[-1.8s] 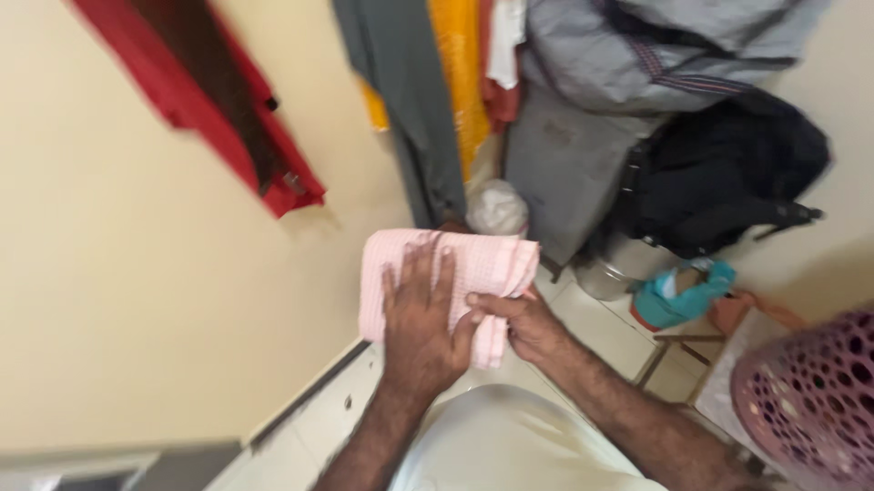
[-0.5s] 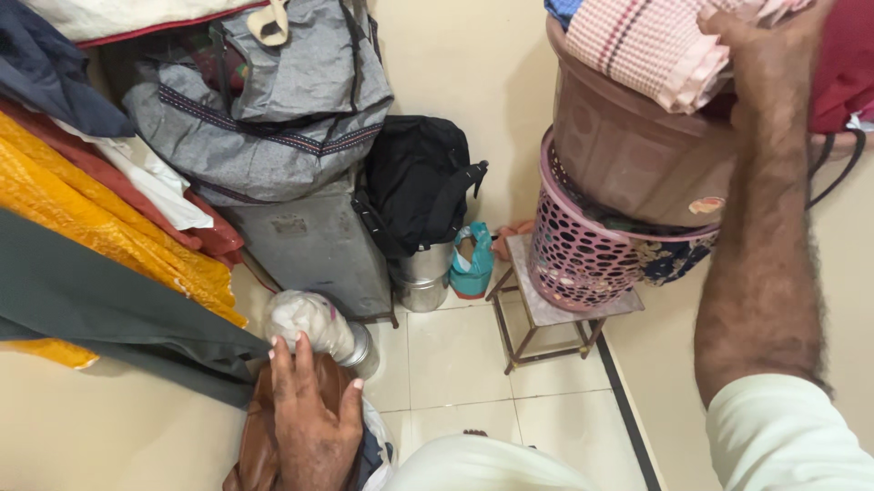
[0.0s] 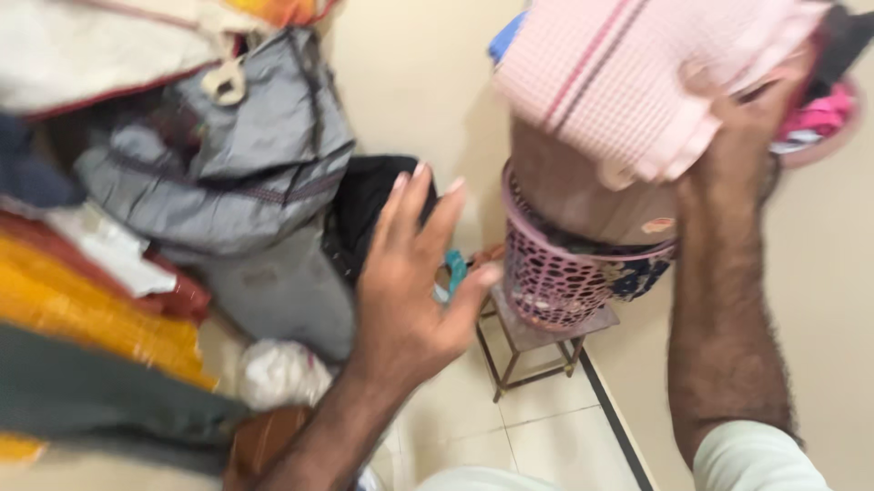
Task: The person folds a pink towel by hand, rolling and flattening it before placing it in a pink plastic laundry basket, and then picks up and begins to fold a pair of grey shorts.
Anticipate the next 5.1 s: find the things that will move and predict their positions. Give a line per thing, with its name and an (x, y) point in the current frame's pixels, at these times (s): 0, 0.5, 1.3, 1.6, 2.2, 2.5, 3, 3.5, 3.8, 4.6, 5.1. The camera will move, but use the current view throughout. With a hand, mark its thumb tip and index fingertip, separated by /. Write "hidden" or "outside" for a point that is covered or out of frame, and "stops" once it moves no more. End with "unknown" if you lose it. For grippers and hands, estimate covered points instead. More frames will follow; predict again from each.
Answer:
pink waffle-weave towel: (642, 79) outside outside (635, 8) (655, 1) (627, 1) hidden hidden hidden hidden hidden
grey elastic-waist shorts: (102, 404) (102, 404) (102, 404) (102, 404) (102, 404) (102, 404) (102, 404) (102, 404) (102, 404) outside outside
left hand: (479, 272)/(442, 194) (637, 44)/outside (636, 49)/outside (631, 59)/outside (649, 65)/outside (664, 104)/(657, 4) (421, 344)/(411, 323) outside/(332, 465) outside outside outside
right hand: (684, 78)/(790, 11) outside outside outside outside unknown

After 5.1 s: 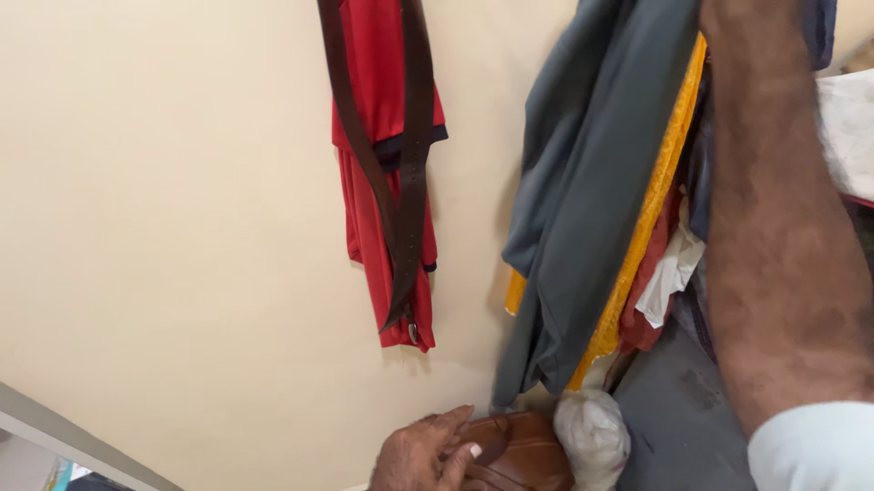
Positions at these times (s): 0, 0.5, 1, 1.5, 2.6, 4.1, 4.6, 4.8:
grey elastic-waist shorts: (598, 184) (512, 344) (522, 413) outside outside outside outside outside
left hand: (468, 449)/(464, 407) (456, 438)/(425, 373) (470, 458)/(480, 449) (491, 441)/(495, 432) outside (421, 481)/(431, 447) (307, 465)/(313, 447) (318, 413)/(315, 413)
right hand: (669, 9)/(669, 0) (580, 244)/(580, 250) (602, 324)/(607, 330) (631, 446)/(628, 439) (537, 436)/(536, 429) (476, 443)/(468, 424) (574, 351)/(570, 343) (594, 356)/(588, 346)

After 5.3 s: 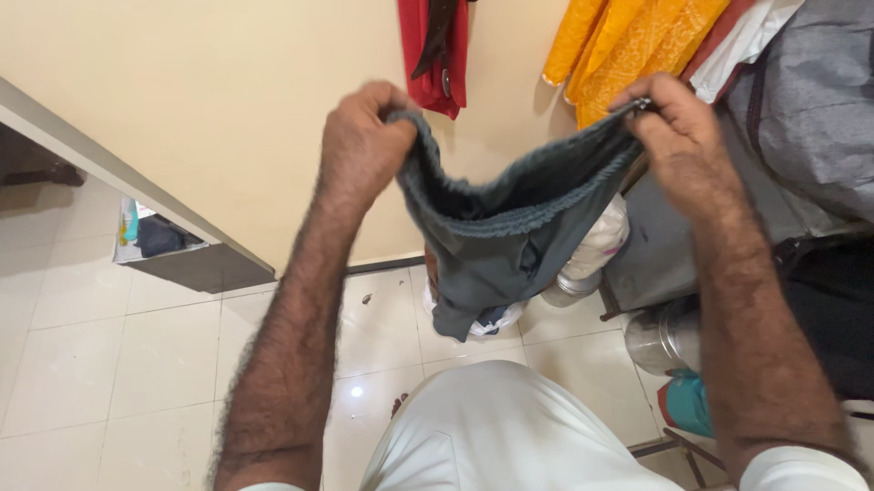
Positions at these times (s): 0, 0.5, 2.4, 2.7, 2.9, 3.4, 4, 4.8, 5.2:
grey elastic-waist shorts: (505, 239) (531, 255) (514, 172) (502, 150) (472, 160) (482, 210) (486, 244) (501, 241) (523, 250)
left hand: (405, 122)/(413, 108) (502, 223)/(494, 210) (220, 40)/(233, 64) (167, 10)/(179, 49) (223, 57)/(238, 44) (329, 141)/(331, 135) (315, 171)/(329, 165) (338, 256)/(350, 247) (416, 322)/(435, 274)
right hand: (637, 116)/(620, 105) (587, 120)/(574, 109) unknown

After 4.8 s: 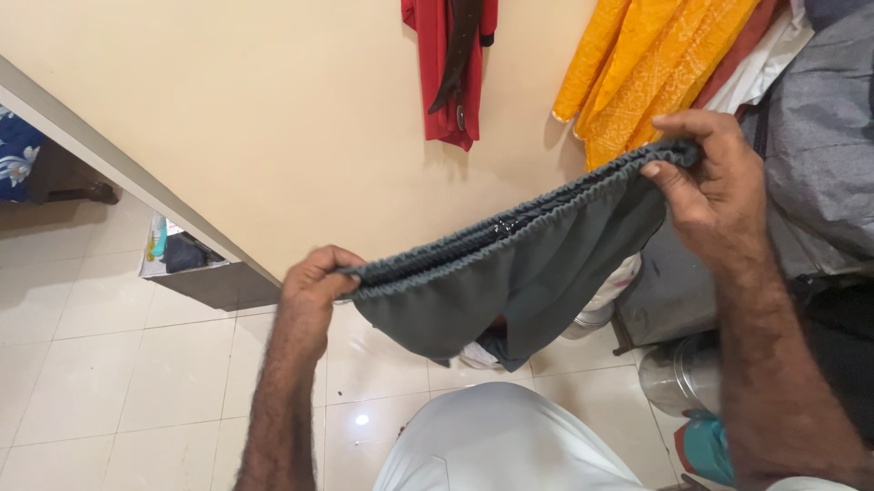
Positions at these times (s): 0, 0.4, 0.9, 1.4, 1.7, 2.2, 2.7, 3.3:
grey elastic-waist shorts: (505, 273) (527, 282) (542, 271) (542, 263) (511, 284) (494, 270) (488, 268) (507, 258)
left hand: (351, 282)/(363, 274) (423, 348)/(443, 302) (529, 292)/(513, 266) (492, 237)/(493, 224) (466, 207)/(470, 189) (461, 215)/(456, 191) (448, 218)/(434, 199) (472, 218)/(447, 193)
right hand: (646, 170)/(660, 143) (595, 171)/(604, 161) (580, 175)/(588, 168) (625, 183)/(642, 165) (576, 259)/(584, 244) (534, 299)/(532, 285) (504, 283)/(533, 249) (571, 227)/(570, 182)

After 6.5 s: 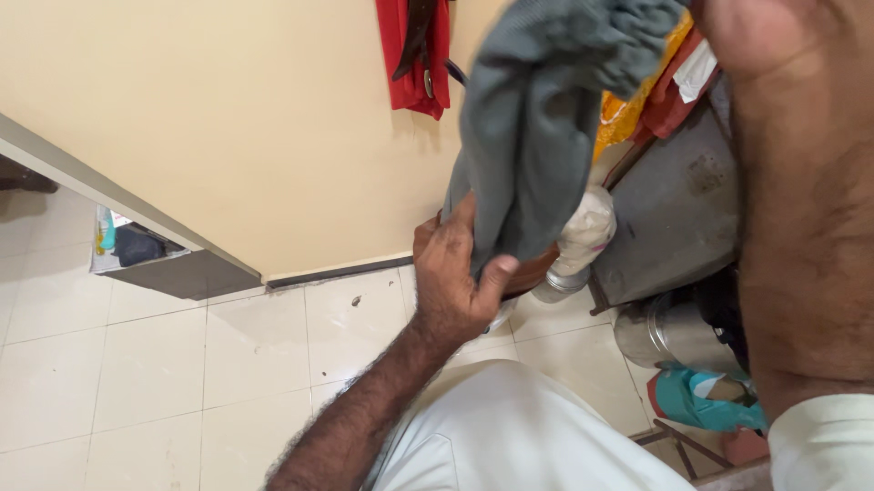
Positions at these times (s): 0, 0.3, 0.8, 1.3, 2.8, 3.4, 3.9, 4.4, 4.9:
grey elastic-waist shorts: (533, 130) (481, 117) (499, 115) (525, 150) (512, 262) (543, 404) (525, 325) (522, 295) (505, 277)
left hand: (514, 258)/(470, 194) (468, 210)/(444, 167) (515, 133)/(378, 37) (465, 11)/(471, 1) (406, 250)/(424, 210) (439, 384)/(464, 364) (428, 304)/(455, 289) (496, 255)/(521, 247) (497, 228)/(521, 227)
right hand: outside outside (698, 10)/(700, 14) outside/(751, 10) (615, 178)/(634, 135) (642, 377)/(620, 305) (610, 282)/(593, 239) (585, 195)/(588, 132) (580, 173)/(576, 146)

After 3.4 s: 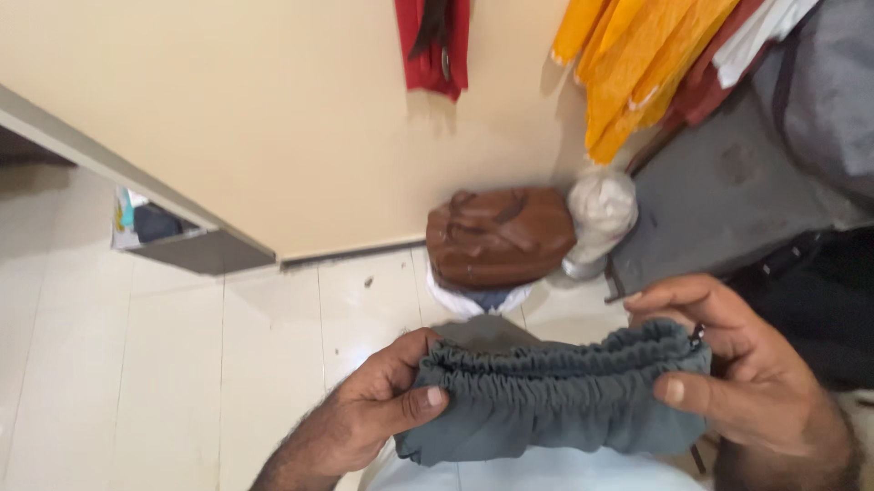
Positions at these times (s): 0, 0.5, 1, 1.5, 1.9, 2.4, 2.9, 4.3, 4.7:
grey elastic-waist shorts: (553, 402) (537, 316) (535, 284) (517, 262) (476, 262) (490, 273) (521, 275) (535, 265) (517, 260)
left hand: (442, 377)/(470, 355) (432, 292)/(462, 275) (508, 238)/(535, 229) (510, 208)/(536, 208) (459, 198)/(488, 202) (447, 194)/(480, 205) (414, 244)/(459, 252) (458, 295)/(443, 237) (441, 277)/(427, 235)
right hand: (664, 379)/(644, 299) (634, 273)/(616, 223) (611, 176)/(619, 102) (605, 149)/(602, 118) (583, 212)/(533, 214) (563, 272)/(543, 249) (596, 248)/(584, 231) (605, 270)/(600, 229) (607, 255)/(606, 230)

